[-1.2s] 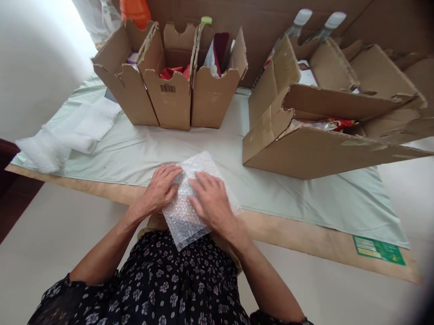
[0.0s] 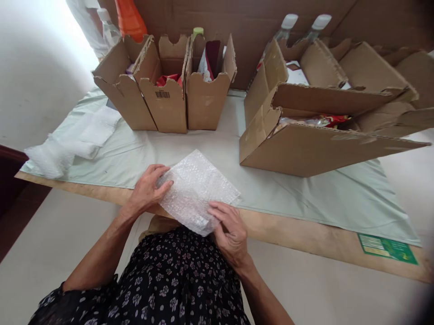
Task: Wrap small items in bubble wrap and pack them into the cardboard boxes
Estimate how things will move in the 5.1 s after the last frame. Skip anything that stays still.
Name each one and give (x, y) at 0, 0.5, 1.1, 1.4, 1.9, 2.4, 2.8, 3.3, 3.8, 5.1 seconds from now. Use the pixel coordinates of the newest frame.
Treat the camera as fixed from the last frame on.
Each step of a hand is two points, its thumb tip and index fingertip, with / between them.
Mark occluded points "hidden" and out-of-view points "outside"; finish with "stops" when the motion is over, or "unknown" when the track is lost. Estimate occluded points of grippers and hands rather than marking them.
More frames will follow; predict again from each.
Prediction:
clear bubble wrap sheet: (197, 191) (206, 185) (214, 184) (217, 187) (213, 186) (212, 191) (197, 168) (194, 168) (200, 167) (200, 168)
left hand: (170, 181)/(171, 170) (164, 178)/(182, 174) (180, 177)/(181, 177) (183, 177)/(184, 174) (182, 177)/(181, 179) (179, 177)/(184, 167) (183, 145)/(186, 133) (196, 195)/(197, 182) (190, 192)/(200, 187) (193, 181)/(196, 182)
right hand: (214, 216)/(205, 210) (240, 201)/(235, 205) (243, 201)/(240, 205) (245, 203)/(248, 199) (240, 190)/(239, 190) (238, 194)/(238, 183) (214, 186)/(207, 178) (211, 189)/(205, 184) (210, 198)/(207, 184) (215, 185)/(212, 188)

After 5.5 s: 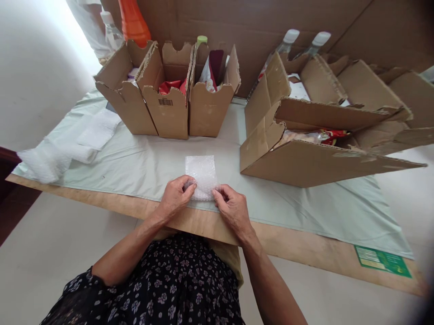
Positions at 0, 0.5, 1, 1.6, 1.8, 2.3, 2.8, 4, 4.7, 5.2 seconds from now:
clear bubble wrap sheet: (201, 178) (201, 177) (201, 177) (201, 179) (201, 179) (202, 177) (203, 184) (210, 181) (226, 193) (241, 190)
left hand: (194, 185)/(196, 185) (194, 184)/(196, 174) (193, 183)/(195, 173) (193, 191)/(198, 183) (192, 190)/(197, 181) (190, 188)/(193, 175) (193, 201)/(197, 194) (210, 185)/(193, 163) unknown
right hand: (213, 191)/(212, 194) (211, 200)/(207, 191) (210, 197)/(206, 191) (211, 198)/(207, 195) (211, 197)/(208, 196) (209, 199)/(205, 194) (214, 199)/(210, 200) (214, 196)/(211, 195) (221, 206)/(222, 179) (239, 198)/(235, 185)

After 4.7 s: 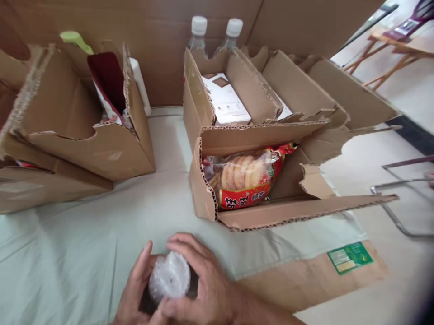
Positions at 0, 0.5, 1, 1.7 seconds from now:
clear bubble wrap sheet: (170, 277) (181, 285) (176, 289) hidden
right hand: (160, 323)/(164, 244) (176, 317)/(170, 280) (177, 306)/(167, 275) unknown

